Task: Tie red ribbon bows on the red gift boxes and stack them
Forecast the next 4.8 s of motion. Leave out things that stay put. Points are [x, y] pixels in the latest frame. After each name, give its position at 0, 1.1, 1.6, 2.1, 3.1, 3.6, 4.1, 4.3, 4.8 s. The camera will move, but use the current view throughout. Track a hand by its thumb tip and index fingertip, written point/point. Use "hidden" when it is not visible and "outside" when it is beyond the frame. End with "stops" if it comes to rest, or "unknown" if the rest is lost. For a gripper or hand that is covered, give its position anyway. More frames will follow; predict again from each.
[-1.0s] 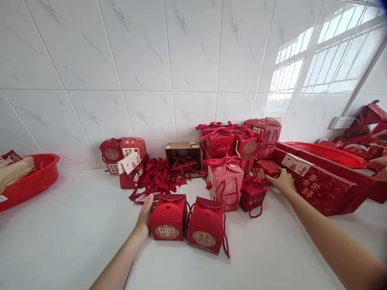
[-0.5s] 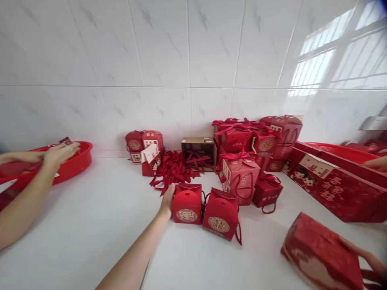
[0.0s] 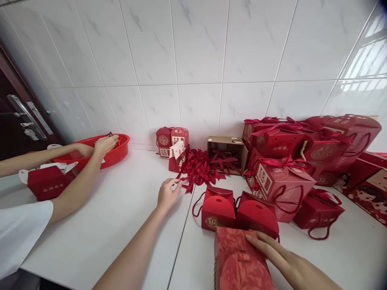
orange-red patterned gift box with gold cord: [241, 262] [224, 236] [224, 236] [230, 256] [231, 260] [241, 263] [223, 250] [226, 251] [239, 263]
red satin ribbon: [183, 184] [250, 199] hidden hidden [287, 267] [285, 258] [269, 263] [263, 265] [266, 278]
left hand: [182, 181]/[183, 182] [213, 188]/[218, 192] [208, 235]/[220, 219] [216, 256]/[227, 225] [221, 234]/[225, 241] [230, 220]/[237, 218] [202, 247]/[199, 233] [199, 244]/[196, 228] [211, 253]/[204, 234]
right hand: outside/[247, 238] [246, 200]/[234, 201] unknown

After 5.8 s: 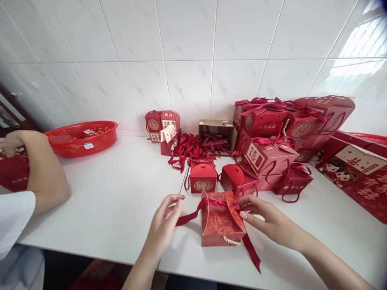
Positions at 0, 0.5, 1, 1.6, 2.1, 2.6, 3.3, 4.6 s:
orange-red patterned gift box with gold cord: [221, 219] [221, 219] [221, 219] [221, 219] [221, 219] [223, 232] [227, 237] [227, 237]
red satin ribbon: [218, 205] [223, 204] [226, 209] [221, 211] [216, 210] [221, 216] [225, 213] [254, 145]
left hand: [181, 201]/[183, 202] [204, 193]/[200, 211] [207, 201]/[192, 214] [185, 216]/[183, 214] [188, 228]/[189, 205] [205, 218]/[200, 197] [146, 188]/[150, 187] [255, 146]/[240, 118]
right hand: [242, 213]/[240, 211] [250, 214]/[248, 210] [255, 207]/[260, 219] [261, 221]/[255, 211] [246, 229]/[239, 236] [262, 218]/[261, 220] [302, 208]/[306, 207] [270, 138]/[257, 143]

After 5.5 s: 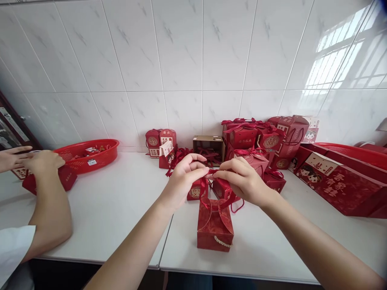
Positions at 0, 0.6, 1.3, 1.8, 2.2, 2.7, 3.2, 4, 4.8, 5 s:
orange-red patterned gift box with gold cord: [215, 226] [215, 226] [215, 226] [215, 221] [217, 226] [220, 229] [225, 230] [220, 232] [212, 236] [211, 234]
red satin ribbon: [212, 175] [215, 174] [215, 210] [214, 213] [216, 219] [221, 224] [242, 217] [216, 217] [217, 214] [215, 212]
left hand: [208, 169]/[205, 162] [203, 175]/[205, 169] [160, 209]/[165, 207] [207, 211]/[204, 209] [209, 220]/[203, 212] [204, 219]/[191, 227] [230, 223]/[227, 213] [209, 225]/[211, 208] [212, 204]/[218, 216] [211, 193]/[220, 196]
right hand: [225, 176]/[214, 178] [238, 176]/[228, 171] [277, 211]/[275, 205] [227, 219]/[226, 204] [228, 223]/[232, 224] [240, 216]/[255, 231] [247, 214]/[241, 218] [223, 217]/[220, 225] [215, 221]/[213, 228] [214, 216]/[218, 231]

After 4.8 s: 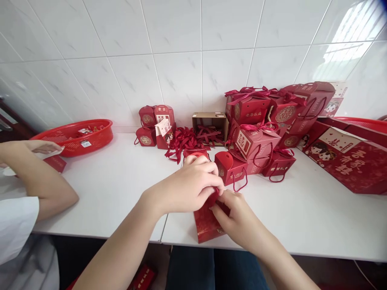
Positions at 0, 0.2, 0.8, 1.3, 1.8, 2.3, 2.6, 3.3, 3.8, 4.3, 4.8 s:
orange-red patterned gift box with gold cord: [210, 217] [210, 215] [209, 216] [210, 217] [210, 216] [213, 219] [213, 222] [216, 231] [212, 227] [212, 225] [212, 223]
red satin ribbon: [216, 196] [214, 193] [210, 194] [208, 199] [213, 197] [219, 200] [221, 213] [223, 224] [221, 223] [222, 221] [222, 218]
left hand: [211, 186]/[218, 200] [210, 175]/[220, 177] [206, 199]/[211, 196] [202, 203]/[208, 201] [206, 198]/[210, 193] [211, 205]/[219, 207] [211, 207]/[218, 210] [210, 212]/[218, 213] [198, 207]/[208, 211] [205, 205]/[205, 216] [210, 204]/[209, 207]
right hand: [214, 204]/[212, 210] [214, 198]/[217, 213] [215, 195]/[220, 198] [211, 205]/[209, 199] [213, 202]/[209, 210] [226, 211]/[218, 212] [229, 208]/[218, 194] [226, 214]/[217, 208] [227, 218]/[208, 220] [229, 217]/[208, 224] [229, 217]/[209, 224]

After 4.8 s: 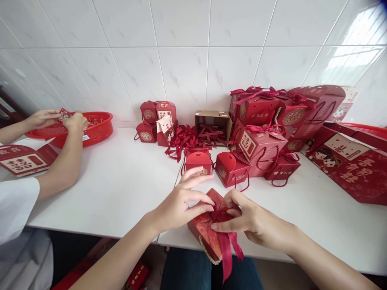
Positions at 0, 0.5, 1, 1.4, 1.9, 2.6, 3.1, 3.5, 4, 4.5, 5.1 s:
orange-red patterned gift box with gold cord: [212, 226] [212, 230] [214, 229] [218, 227] [217, 228] [218, 228] [217, 230] [217, 230] [219, 228] [221, 225] [219, 228]
left hand: [211, 207]/[210, 210] [216, 216]/[208, 224] [217, 209]/[219, 216] [217, 215]/[217, 219] [217, 215]/[214, 221] [216, 214]/[215, 219] [213, 214]/[209, 222] [217, 212]/[203, 219] [221, 211]/[214, 218] [221, 215]/[196, 214] [222, 217]/[209, 219]
right hand: [231, 222]/[210, 229] [225, 228]/[216, 237] [233, 212]/[220, 217] [237, 204]/[233, 205] [229, 216]/[228, 213] [227, 211]/[225, 209] [224, 221]/[223, 220] [218, 210]/[218, 218] [224, 196]/[228, 212] [230, 198]/[239, 213] [229, 199]/[238, 215]

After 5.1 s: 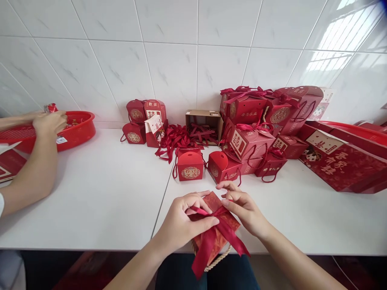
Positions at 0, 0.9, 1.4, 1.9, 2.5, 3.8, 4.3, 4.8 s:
orange-red patterned gift box with gold cord: [213, 230] [285, 70] [241, 75] [227, 77] [232, 80] stops
red satin ribbon: [214, 223] [311, 31] [247, 58] [228, 66] [231, 65] stops
red satin ribbon: hidden hidden hidden hidden hidden [183, 153] [207, 157] [225, 151]
left hand: [216, 218]/[203, 221] [225, 227]/[231, 213] unknown
right hand: [222, 199]/[232, 214] [294, 77]/[299, 53] unknown

